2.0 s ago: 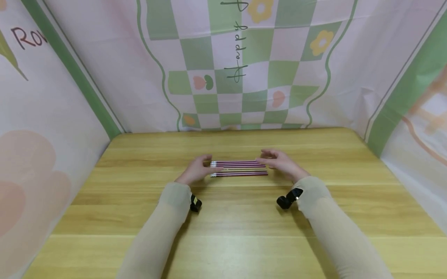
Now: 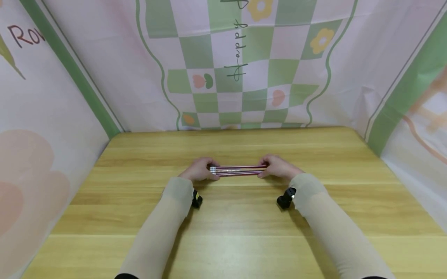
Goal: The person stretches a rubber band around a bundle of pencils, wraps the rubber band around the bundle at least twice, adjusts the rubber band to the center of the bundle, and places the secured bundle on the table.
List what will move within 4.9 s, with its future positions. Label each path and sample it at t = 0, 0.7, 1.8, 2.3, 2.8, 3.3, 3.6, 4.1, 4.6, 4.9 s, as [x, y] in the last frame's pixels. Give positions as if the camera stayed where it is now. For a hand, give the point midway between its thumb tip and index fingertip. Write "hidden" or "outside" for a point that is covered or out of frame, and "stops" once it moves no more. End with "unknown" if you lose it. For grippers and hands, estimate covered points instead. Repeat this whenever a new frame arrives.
left hand: [229, 173] [226, 177] [226, 175] [230, 167] [236, 169] [241, 168] stops
right hand: [267, 172] [268, 174] [266, 170] [267, 166] [264, 166] [264, 167] [266, 168] [283, 158] [301, 160] [306, 170]

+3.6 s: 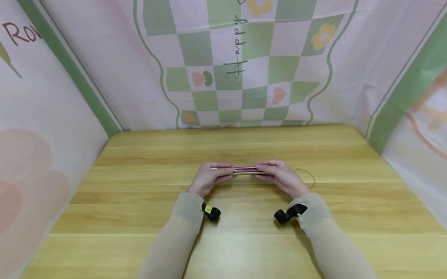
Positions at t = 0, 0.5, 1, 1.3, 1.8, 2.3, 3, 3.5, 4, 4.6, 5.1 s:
bundle of red and gold pencils: [242, 170] [242, 169] [243, 171] [243, 172] [243, 172] [243, 170] [246, 170] [250, 173] [250, 174] [251, 174] [247, 170]
thin brown rubber band: [304, 178] [304, 178] [304, 178] [304, 178] [301, 170] [289, 161] [274, 158] stops
right hand: [266, 166] [284, 156] [302, 158] [307, 169] [306, 166] [298, 154] [287, 142] [287, 142] [284, 143] stops

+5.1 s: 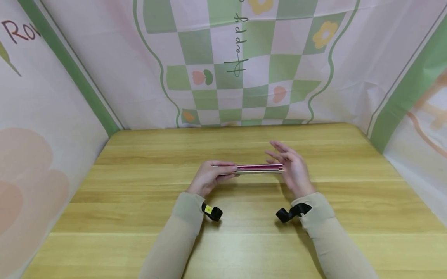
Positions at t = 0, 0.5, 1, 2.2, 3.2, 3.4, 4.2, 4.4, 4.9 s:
bundle of red and gold pencils: [247, 169] [242, 165] [240, 163] [250, 165] [245, 153] [243, 153] [242, 163] [244, 166] [249, 168]
thin brown rubber band: [279, 158] [278, 159] [268, 160] [271, 163] [260, 150] [259, 149] [268, 157] [267, 161] [270, 167]
left hand: [244, 167] [238, 163] [234, 161] [244, 164] [239, 156] [237, 155] [239, 161] [240, 163] [243, 165]
right hand: [286, 146] [289, 149] [271, 156] [271, 156] [280, 149] [279, 147] [271, 150] [270, 155] [276, 154]

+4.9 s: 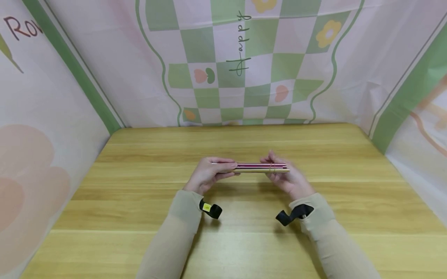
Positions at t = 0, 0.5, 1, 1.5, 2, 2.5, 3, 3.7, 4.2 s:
bundle of red and gold pencils: [251, 167] [248, 157] [244, 154] [244, 157] [244, 159] [242, 159] [245, 159] [248, 166] [247, 167]
thin brown rubber band: [272, 167] [265, 154] [265, 150] [264, 154] [264, 156] [267, 156] [270, 158] [275, 167] [273, 167]
left hand: [244, 164] [241, 158] [237, 155] [237, 156] [237, 156] [236, 155] [238, 157] [245, 155] [249, 159]
right hand: [277, 154] [275, 150] [282, 146] [277, 149] [275, 155] [280, 154] [284, 143] [282, 143] [272, 152]

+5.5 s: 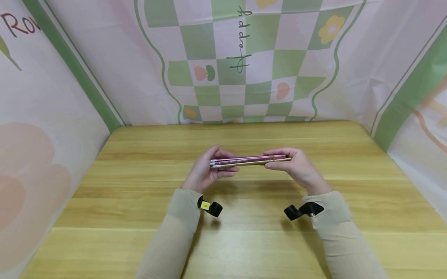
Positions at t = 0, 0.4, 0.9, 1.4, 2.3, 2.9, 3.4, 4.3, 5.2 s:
thin brown rubber band: [271, 158] [271, 158] [268, 158] [265, 158] [262, 162] [262, 161] [258, 165] [256, 165] [255, 166]
right hand: [273, 161] [273, 160] [270, 159] [270, 159] [266, 164] [269, 163] [263, 168] stops

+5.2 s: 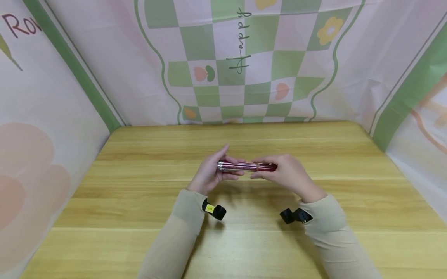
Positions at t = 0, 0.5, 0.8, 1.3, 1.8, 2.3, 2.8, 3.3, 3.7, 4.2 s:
thin brown rubber band: [254, 167] [250, 159] [248, 161] [249, 163] [250, 159] [247, 159] [249, 163] [248, 166] stops
left hand: [242, 154] [236, 151] [237, 151] [238, 153] [236, 155] [233, 155] [232, 159] [232, 163] stops
right hand: [261, 169] [271, 159] [270, 155] [268, 157] [274, 155] [280, 157] [281, 160] [279, 163] stops

